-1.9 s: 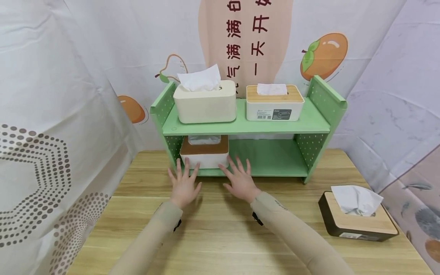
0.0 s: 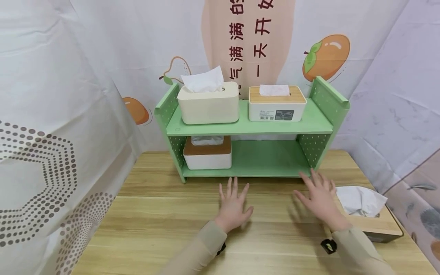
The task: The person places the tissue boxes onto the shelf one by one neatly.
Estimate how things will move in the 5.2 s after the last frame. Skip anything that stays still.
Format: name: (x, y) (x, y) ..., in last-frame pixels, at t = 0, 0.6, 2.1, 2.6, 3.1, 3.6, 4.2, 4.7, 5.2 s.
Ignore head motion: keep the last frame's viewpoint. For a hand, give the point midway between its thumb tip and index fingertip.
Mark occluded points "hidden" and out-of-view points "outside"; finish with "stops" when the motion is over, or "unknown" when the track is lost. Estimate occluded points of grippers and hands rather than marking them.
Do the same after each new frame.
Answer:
black tissue box with wooden lid: (364, 217) (364, 217) (349, 214) (328, 208) (305, 206) (295, 204) (292, 204) (291, 198) (281, 183)
left hand: (250, 197) (263, 196) (298, 204) (299, 206) (295, 209) (284, 208) (282, 210) (279, 205) (267, 189)
right hand: (298, 183) (355, 187) (374, 206) (351, 203) (324, 202) (312, 203) (308, 210) (305, 206) (294, 189)

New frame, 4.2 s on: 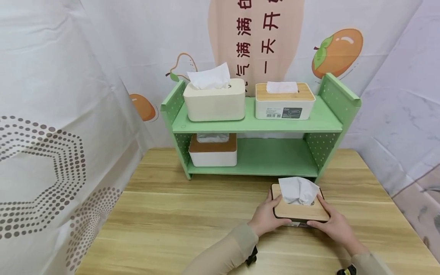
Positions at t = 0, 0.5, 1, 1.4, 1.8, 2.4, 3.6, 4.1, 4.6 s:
black tissue box with wooden lid: (298, 204) (297, 198) (287, 182) (278, 178) (276, 175) (276, 168) (276, 166) (276, 163) (277, 156)
left hand: (287, 209) (284, 204) (272, 188) (265, 184) (263, 180) (264, 170) (263, 194) (265, 192) unknown
right hand: (314, 211) (311, 206) (300, 189) (290, 184) (288, 181) (289, 171) (289, 194) (288, 191) (288, 180)

